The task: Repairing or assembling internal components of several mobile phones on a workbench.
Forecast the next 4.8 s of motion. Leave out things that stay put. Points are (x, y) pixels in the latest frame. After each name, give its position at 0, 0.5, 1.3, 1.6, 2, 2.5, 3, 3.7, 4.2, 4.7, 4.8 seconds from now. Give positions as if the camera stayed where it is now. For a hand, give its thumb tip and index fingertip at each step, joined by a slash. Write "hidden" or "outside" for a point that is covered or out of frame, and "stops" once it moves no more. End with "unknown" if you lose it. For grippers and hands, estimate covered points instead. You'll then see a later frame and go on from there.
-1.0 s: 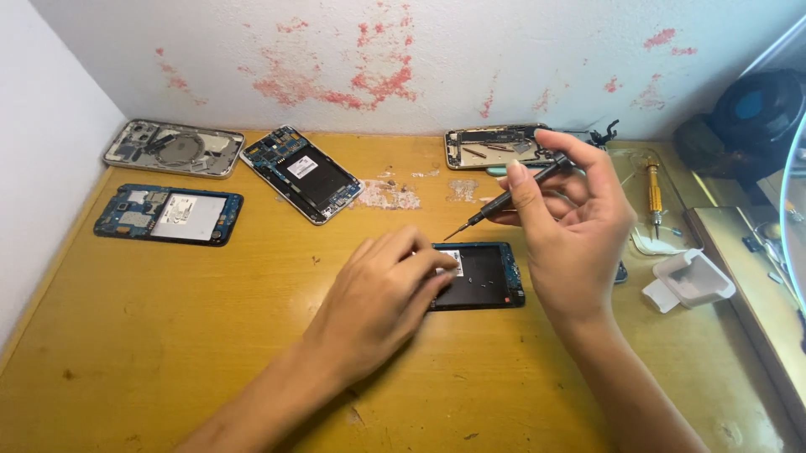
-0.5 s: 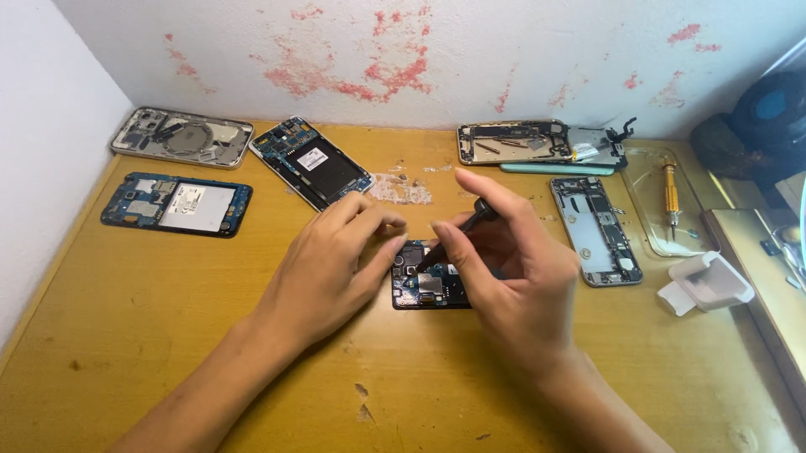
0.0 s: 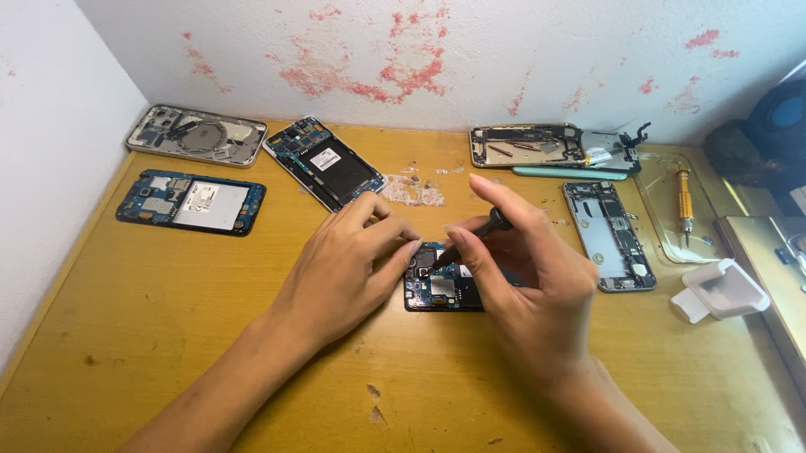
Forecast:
black precision screwdriver: (466, 243) (467, 242) (449, 250) (448, 247) (449, 248) (457, 249) (459, 251) (514, 225) (519, 223) (539, 212) (544, 209)
left hand: (418, 252)/(408, 244) (417, 252)/(407, 244) (414, 254)/(403, 242) (414, 253)/(403, 245) (414, 253)/(403, 242) (415, 253)/(404, 244) (414, 252)/(403, 243) (416, 251)/(407, 244) (420, 284)/(406, 277) (468, 297)/(451, 285) (473, 292)/(463, 280)
right hand: (460, 236)/(480, 178) (460, 236)/(480, 181) (442, 235)/(429, 185) (458, 228)/(452, 176) (461, 234)/(457, 176) (470, 229)/(472, 178) (468, 225)/(481, 179) (525, 196)/(548, 150) (528, 196)/(544, 161) (554, 182)/(570, 154) (561, 179)/(577, 151)

